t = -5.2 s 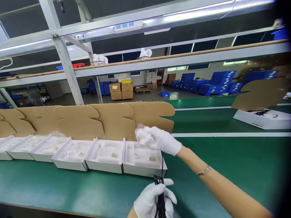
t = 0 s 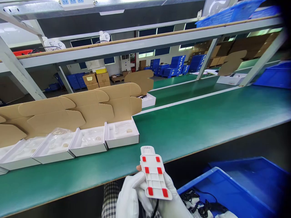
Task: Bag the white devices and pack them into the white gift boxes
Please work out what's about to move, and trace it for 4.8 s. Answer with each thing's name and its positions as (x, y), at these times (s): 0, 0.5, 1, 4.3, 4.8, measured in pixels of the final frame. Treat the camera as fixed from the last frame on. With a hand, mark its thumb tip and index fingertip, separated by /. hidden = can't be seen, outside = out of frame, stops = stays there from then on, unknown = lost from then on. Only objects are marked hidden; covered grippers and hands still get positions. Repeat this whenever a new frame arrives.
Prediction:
white device with black cord: (153, 174) (151, 169) (136, 158) hidden (134, 153)
clear plastic bag: (122, 128) (122, 128) (122, 128) (144, 145) (138, 157)
right hand: (157, 172)/(145, 168) (158, 164)/(144, 172) (146, 155)/(139, 147) unknown

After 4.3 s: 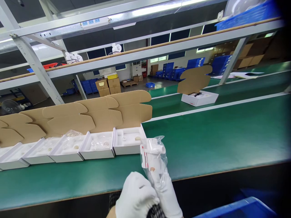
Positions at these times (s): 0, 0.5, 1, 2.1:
white device with black cord: hidden (142, 163) (136, 156) (132, 136)
clear plastic bag: (154, 157) (147, 168) (135, 158) (129, 132)
left hand: (152, 190)/(153, 191) (139, 159)/(146, 156) unknown

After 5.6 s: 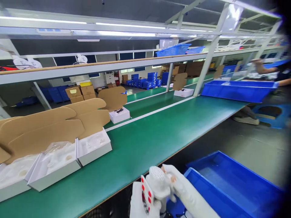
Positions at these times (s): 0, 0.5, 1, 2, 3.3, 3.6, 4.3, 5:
white device with black cord: hidden hidden (127, 177) (107, 174) (108, 164) (109, 163) (104, 162) (105, 162)
clear plastic bag: (93, 142) (93, 142) (93, 142) (93, 142) (94, 140) (93, 146) (98, 150) (104, 149)

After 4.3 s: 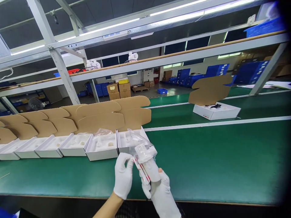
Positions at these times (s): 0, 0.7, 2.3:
white device with black cord: (147, 162) (148, 162) (139, 160)
clear plastic bag: (141, 148) (147, 149) (140, 161)
left hand: (132, 158)/(133, 162) (135, 163)/(137, 165) (133, 160)/(129, 151)
right hand: (159, 164)/(142, 169) (156, 161)/(148, 173) (140, 171)/(144, 161)

